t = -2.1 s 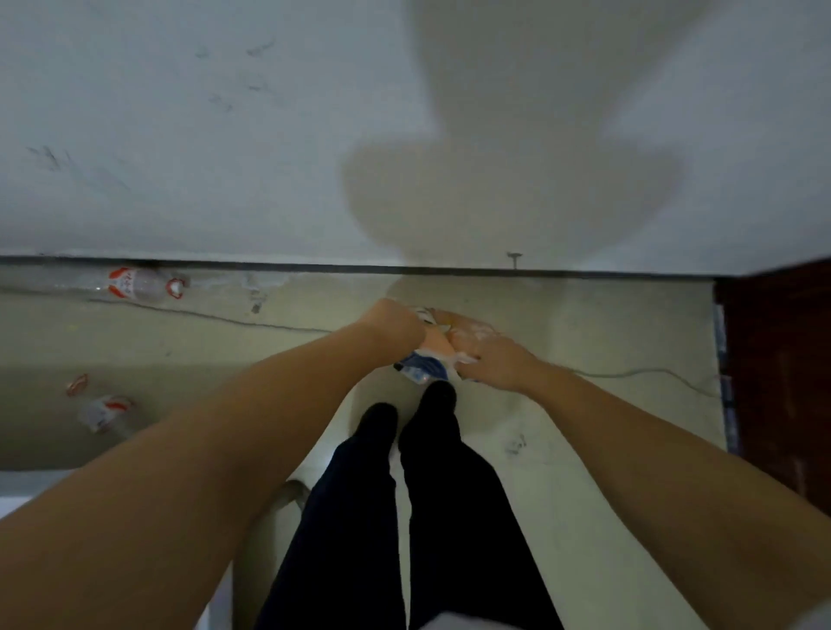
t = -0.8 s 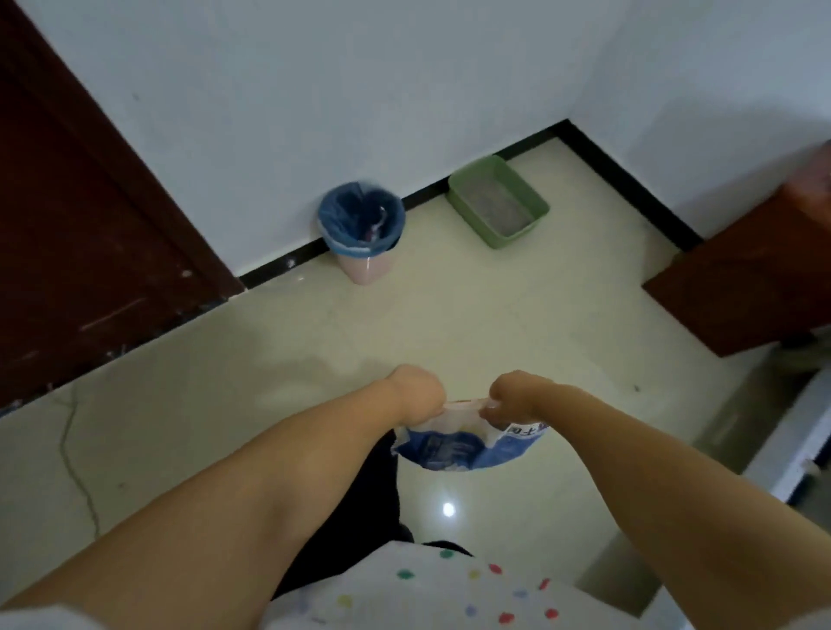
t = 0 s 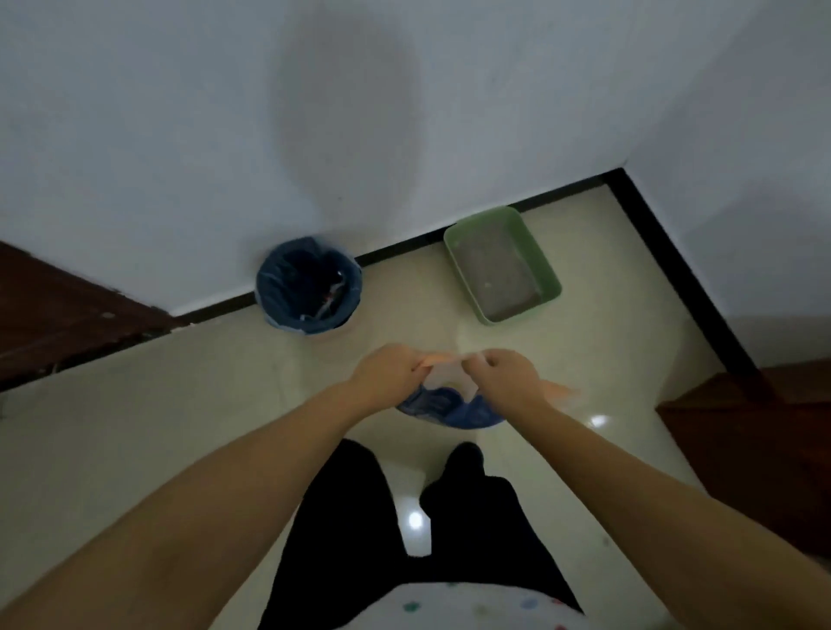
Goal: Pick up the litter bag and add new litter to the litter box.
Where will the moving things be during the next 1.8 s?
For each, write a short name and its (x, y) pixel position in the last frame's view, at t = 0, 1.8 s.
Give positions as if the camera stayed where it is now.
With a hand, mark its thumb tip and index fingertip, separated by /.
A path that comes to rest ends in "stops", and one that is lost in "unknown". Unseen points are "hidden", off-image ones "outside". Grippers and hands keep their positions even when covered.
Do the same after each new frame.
orange, white and blue litter bag: (449, 394) (463, 276)
left hand: (426, 362)/(417, 379) (435, 300)/(443, 312)
right hand: (470, 356)/(476, 381) (489, 241)/(494, 247)

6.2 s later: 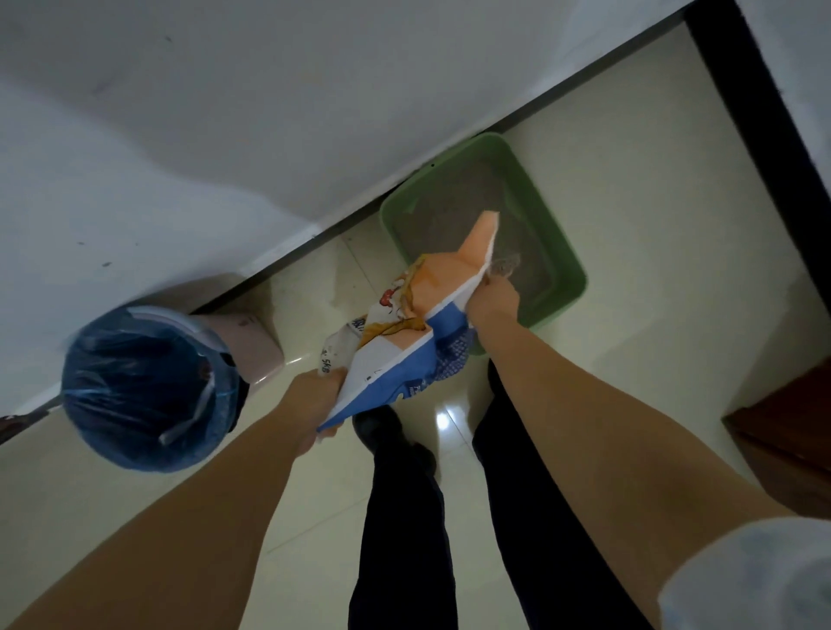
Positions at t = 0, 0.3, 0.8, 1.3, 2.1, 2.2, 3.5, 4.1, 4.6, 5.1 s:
orange, white and blue litter bag: (409, 325) (383, 328) (382, 307) (404, 331) (412, 304) (416, 306) (306, 391) (325, 349) (323, 376) outside
left hand: (347, 369)/(347, 383) (338, 392)/(342, 408) (342, 371)/(343, 382) (342, 364)/(341, 368) (358, 359)/(361, 373) (360, 377)/(361, 393) (263, 377)/(286, 374) (330, 391)/(320, 377) (321, 438)/(316, 434) outside

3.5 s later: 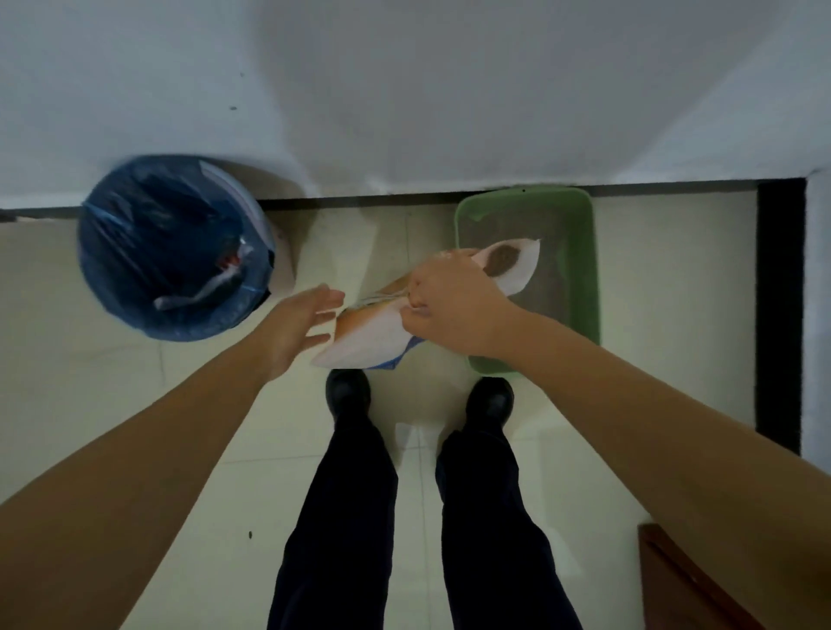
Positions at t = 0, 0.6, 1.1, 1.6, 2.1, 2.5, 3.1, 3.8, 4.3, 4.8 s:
orange, white and blue litter bag: (396, 318) (382, 295) (373, 316) (306, 561) outside outside outside outside outside outside
left hand: (333, 289)/(350, 297) (366, 335)/(357, 318) (338, 373)/(329, 369) outside outside outside outside outside outside outside
right hand: (405, 303)/(437, 311) (406, 319)/(394, 304) (382, 360)/(383, 341) (330, 620)/(330, 560) outside outside outside outside outside outside

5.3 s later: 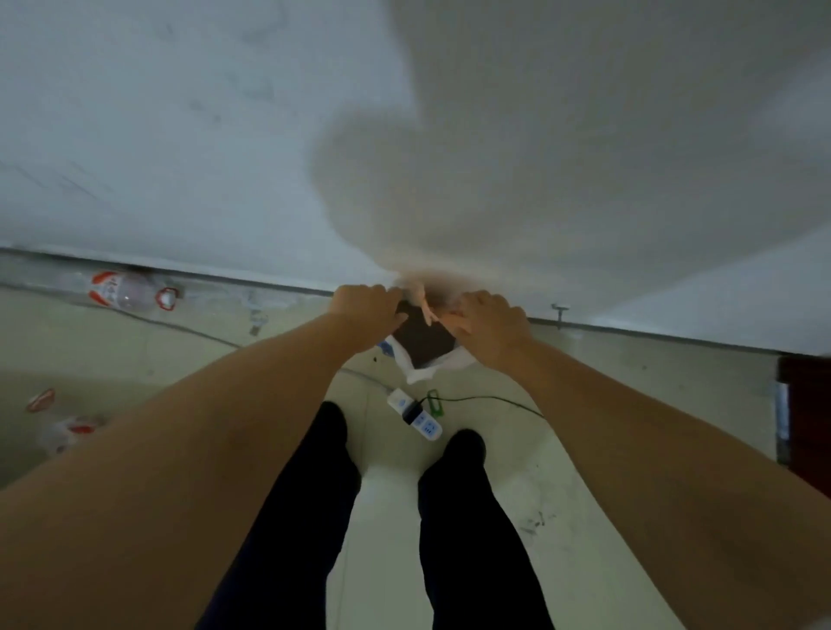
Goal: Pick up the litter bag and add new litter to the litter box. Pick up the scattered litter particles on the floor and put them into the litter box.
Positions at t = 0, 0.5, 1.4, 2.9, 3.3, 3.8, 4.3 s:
orange, white and blue litter bag: (423, 335) (508, 403) hidden hidden hidden hidden hidden
left hand: (403, 305)/(388, 294) (530, 314)/(508, 250) outside outside outside outside outside
right hand: (454, 321)/(455, 298) (580, 332)/(593, 265) outside unknown

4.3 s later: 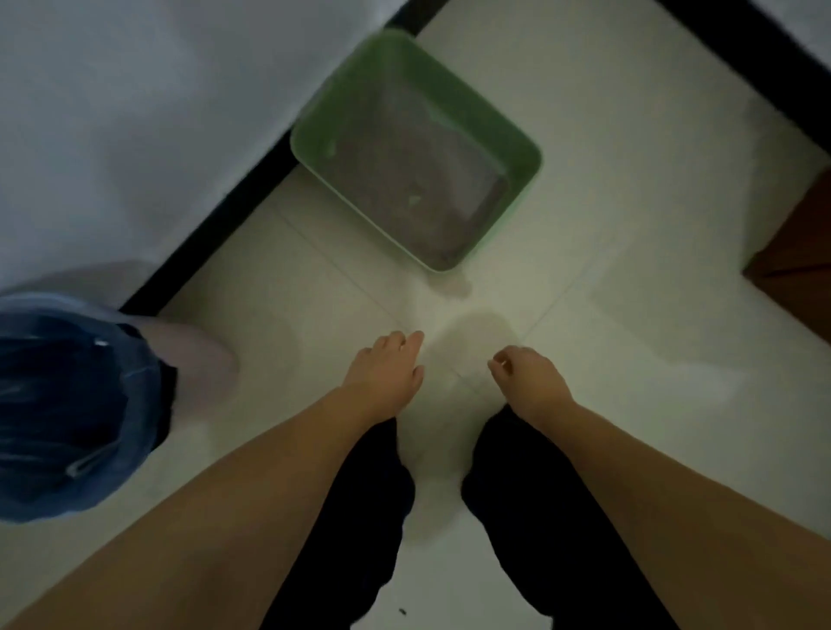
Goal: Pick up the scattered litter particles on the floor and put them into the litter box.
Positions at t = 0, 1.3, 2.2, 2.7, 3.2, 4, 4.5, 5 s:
left hand: (421, 360)/(417, 328) (443, 307)/(436, 309) (437, 279)/(428, 285) (422, 280)/(418, 273) (412, 276)/(408, 277) (349, 295)/(351, 290) (350, 296)/(346, 285) (350, 272)/(349, 273)
right hand: (489, 359)/(495, 362) (479, 281)/(480, 282) (482, 284)/(481, 278) (470, 276)/(474, 276) (502, 231)/(498, 232) (422, 288)/(424, 279) stops

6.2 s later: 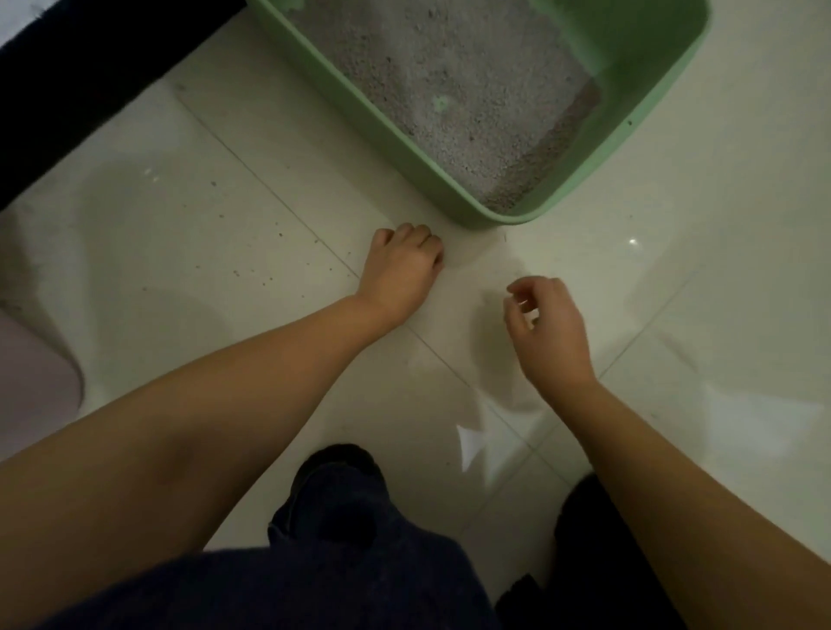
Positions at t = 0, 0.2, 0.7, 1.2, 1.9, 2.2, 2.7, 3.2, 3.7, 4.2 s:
left hand: (435, 265)/(427, 269) (434, 263)/(424, 270) (432, 35)/(423, 44) (315, 164)/(319, 155) (313, 327)/(305, 325) (311, 314)/(310, 318) (315, 271)/(316, 279) (336, 180)/(338, 161) (308, 271)/(306, 263) (305, 244)/(304, 252)
right hand: (513, 297)/(512, 285) (483, 292)/(487, 281) (481, 271)/(485, 270) (559, 96)/(548, 75) (341, 308)/(345, 301) (344, 309)/(349, 308) (396, 128)/(387, 134) (415, 158)/(405, 144) (333, 263)/(336, 253) (325, 228)/(328, 231)

